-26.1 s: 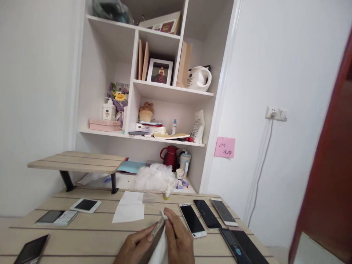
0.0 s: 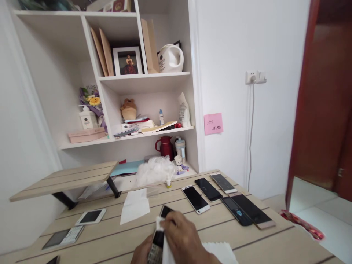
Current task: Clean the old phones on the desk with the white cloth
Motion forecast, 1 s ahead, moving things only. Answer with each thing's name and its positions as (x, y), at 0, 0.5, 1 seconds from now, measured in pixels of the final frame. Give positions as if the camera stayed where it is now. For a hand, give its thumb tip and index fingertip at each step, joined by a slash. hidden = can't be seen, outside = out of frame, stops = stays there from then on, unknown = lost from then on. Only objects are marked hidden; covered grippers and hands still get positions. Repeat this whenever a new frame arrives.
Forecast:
white cleaning cloth: (168, 252) outside outside
right hand: (166, 230)/(159, 229) (161, 247)/(152, 246) outside/(144, 261)

